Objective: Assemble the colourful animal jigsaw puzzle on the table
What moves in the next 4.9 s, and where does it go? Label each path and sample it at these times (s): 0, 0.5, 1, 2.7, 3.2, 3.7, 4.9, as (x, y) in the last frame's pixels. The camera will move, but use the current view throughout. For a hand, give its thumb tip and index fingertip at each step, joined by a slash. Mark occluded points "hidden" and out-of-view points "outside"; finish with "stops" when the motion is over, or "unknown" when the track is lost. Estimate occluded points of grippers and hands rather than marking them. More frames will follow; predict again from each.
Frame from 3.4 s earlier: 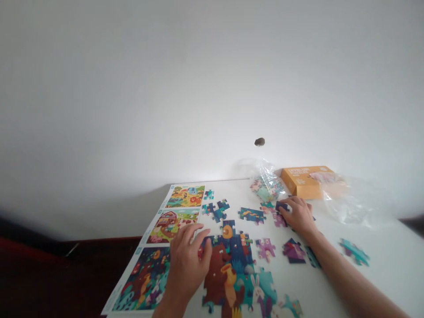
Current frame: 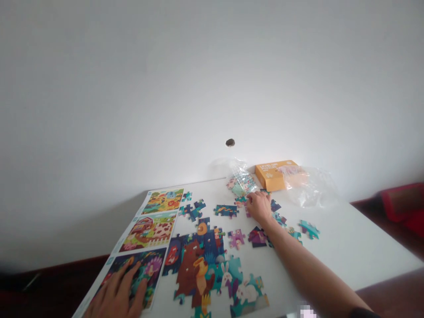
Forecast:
dark purple puzzle piece: (258, 237) (258, 237) (258, 237) (258, 237) (258, 237) (254, 235) (244, 222)
left hand: (141, 285)/(140, 267) (199, 252)/(201, 241) (212, 264)/(219, 247) (225, 226)/(230, 225) unknown
right hand: (251, 201)/(249, 199) (250, 204)/(246, 203) (240, 246)/(234, 233) (257, 251)/(253, 234) (255, 206)/(256, 208) (253, 239)/(251, 227) (241, 226)/(238, 218)

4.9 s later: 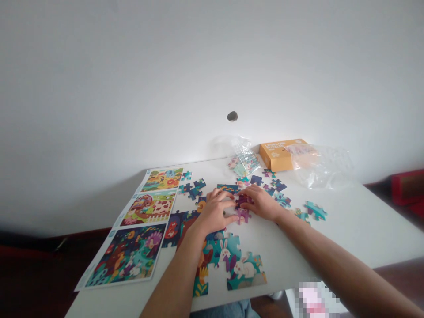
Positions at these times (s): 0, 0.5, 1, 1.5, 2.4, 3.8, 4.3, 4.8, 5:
dark purple puzzle piece: (244, 201) (246, 190) (249, 186) (253, 186) (257, 182) (254, 186) hidden hidden hidden
pink and purple patterned puzzle piece: (252, 191) (252, 191) (252, 191) (243, 197) (241, 196) hidden hidden hidden hidden
left hand: (237, 217)/(239, 208) (242, 223)/(237, 212) (242, 224)/(235, 213) (239, 223)/(237, 214) stops
right hand: (241, 205)/(238, 197) (247, 190)/(246, 183) (252, 188)/(251, 183) (251, 192)/(247, 184) (257, 192)/(251, 185) (254, 194)/(253, 185) (247, 194)/(242, 185) (247, 189)/(246, 183) (248, 189)/(247, 182)

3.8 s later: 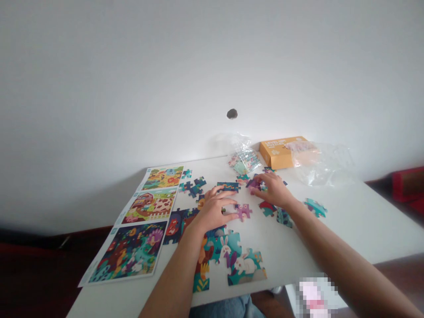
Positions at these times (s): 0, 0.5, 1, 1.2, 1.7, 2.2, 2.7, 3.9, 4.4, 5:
pink puzzle piece with animal face: (243, 212) (244, 212) (243, 212) (243, 211) (243, 211) (239, 207) stops
dark purple puzzle piece: (254, 184) hidden hidden hidden hidden hidden hidden (264, 183) stops
teal and pink puzzle piece: (243, 178) (243, 178) (247, 184) (248, 184) (250, 187) (247, 195) (247, 197) (246, 218) (245, 219) (244, 220)
left hand: (237, 216)/(238, 206) (237, 217)/(240, 208) (239, 220)/(242, 208) (239, 218)/(242, 209) (239, 217)/(242, 212) (236, 213)/(241, 204) (236, 215)/(241, 198) (235, 211)/(237, 203) stops
right hand: (254, 191)/(253, 183) (247, 191)/(243, 182) (247, 187)/(246, 181) (248, 187)/(247, 180) (251, 184)/(248, 180) (248, 193)/(245, 189) (247, 191)/(250, 192) (247, 212)/(246, 206) (248, 213)/(255, 213) (247, 214)/(251, 212)

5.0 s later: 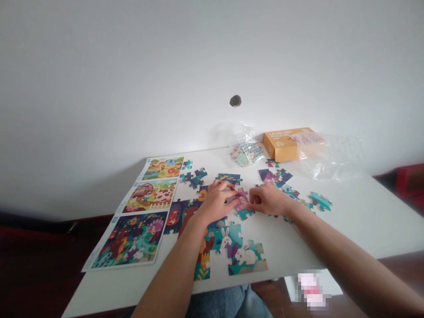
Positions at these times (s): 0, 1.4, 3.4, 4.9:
pink puzzle piece with animal face: (241, 198) (242, 197) (251, 196) (246, 198)
left hand: (239, 200)/(241, 196) (241, 205)/(244, 203) (256, 204)/(254, 194) (240, 205)/(243, 194)
right hand: (248, 206)/(252, 204) (251, 204)/(253, 205) (267, 193)/(262, 184) (259, 197)/(257, 184)

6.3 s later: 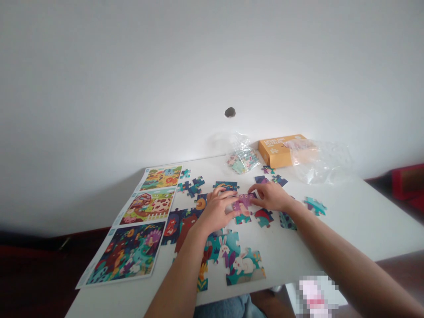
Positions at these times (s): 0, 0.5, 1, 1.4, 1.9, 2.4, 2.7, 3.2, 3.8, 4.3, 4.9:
dark purple puzzle piece: hidden (267, 185) (265, 185) (259, 181) (237, 194) (245, 200) (248, 204) (256, 213) stops
left hand: (237, 211)/(240, 200) (224, 198)/(230, 193) (230, 203)/(233, 200) (234, 204)/(237, 198) (233, 198)/(231, 204) (236, 202)/(242, 188) (240, 209)/(240, 187) (240, 219)/(245, 208) (241, 219)/(245, 209) (241, 218)/(246, 209) (241, 219)/(246, 201)
right hand: (253, 197)/(251, 192) (264, 183)/(268, 178) (260, 187)/(267, 179) (261, 176)/(267, 182) (248, 203)/(255, 205) (248, 199)/(248, 195) (251, 202)/(246, 193) (257, 208)/(255, 206) (256, 208)/(251, 205) (253, 209)/(250, 209) (257, 207)/(254, 205)

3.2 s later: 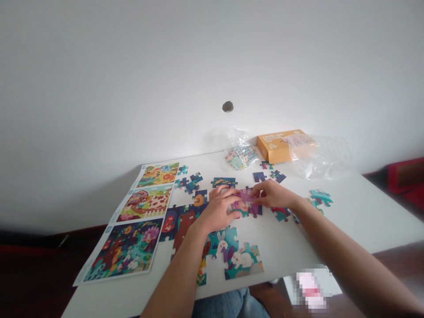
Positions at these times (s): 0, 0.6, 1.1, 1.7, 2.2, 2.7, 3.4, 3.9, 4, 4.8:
right hand: (256, 203)/(253, 201) (254, 204)/(249, 200) (251, 204)/(248, 205) (255, 203)/(252, 200) (256, 206)/(257, 198) (260, 216)/(254, 201) stops

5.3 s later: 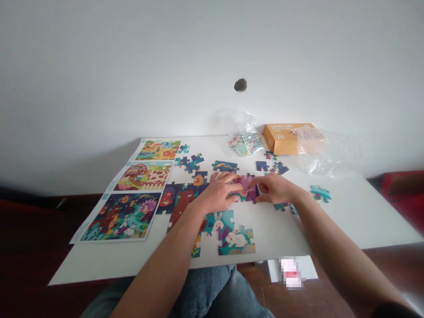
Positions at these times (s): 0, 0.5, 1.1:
left hand: (237, 197)/(246, 193) (236, 197)/(246, 192) (236, 195)/(241, 180)
right hand: (257, 201)/(251, 190) (256, 196)/(254, 190) (256, 190)/(252, 183)

